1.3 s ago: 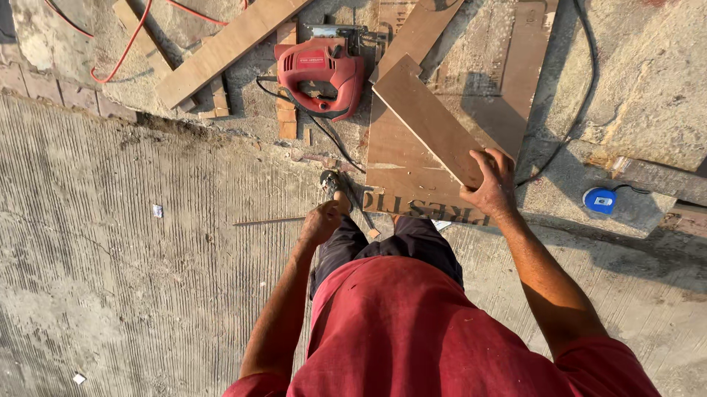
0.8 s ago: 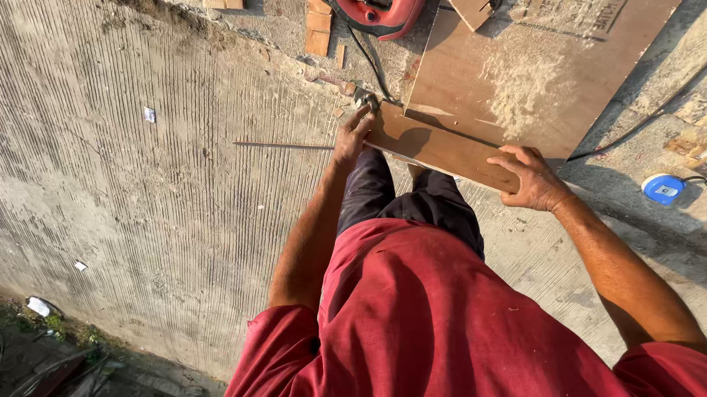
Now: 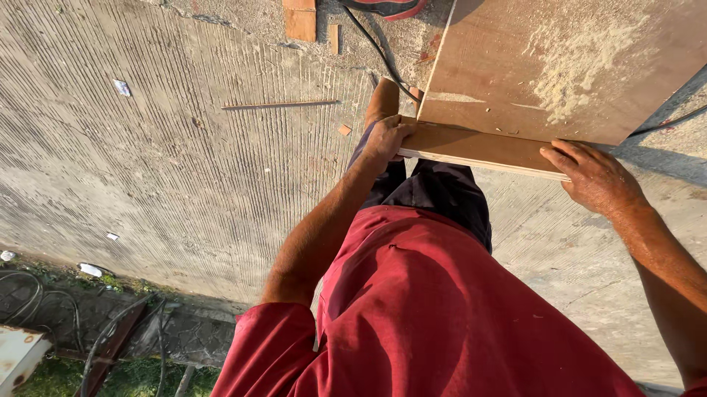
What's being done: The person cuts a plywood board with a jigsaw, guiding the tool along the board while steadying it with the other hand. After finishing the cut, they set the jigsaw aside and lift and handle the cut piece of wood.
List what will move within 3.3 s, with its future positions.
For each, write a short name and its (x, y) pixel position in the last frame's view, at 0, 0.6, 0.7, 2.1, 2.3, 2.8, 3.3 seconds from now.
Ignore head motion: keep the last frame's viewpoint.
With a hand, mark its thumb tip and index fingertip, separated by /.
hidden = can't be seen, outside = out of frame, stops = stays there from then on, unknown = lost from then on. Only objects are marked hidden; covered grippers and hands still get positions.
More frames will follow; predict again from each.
narrow rectangular plywood piece: (484, 149) (503, 168) (501, 170) (466, 145) (476, 144) (480, 146) (486, 137)
left hand: (413, 123)/(416, 128) (362, 112)/(375, 115) (357, 108)/(373, 115) (364, 111)/(385, 106) (373, 104)/(389, 100) (369, 95)/(386, 95) (383, 80)/(409, 85)
right hand: (564, 182)/(544, 149) (597, 205)/(645, 165) (612, 205)/(634, 176) (553, 178)/(580, 153) (554, 178)/(575, 154) (560, 178)/(578, 150) (564, 168)/(581, 140)

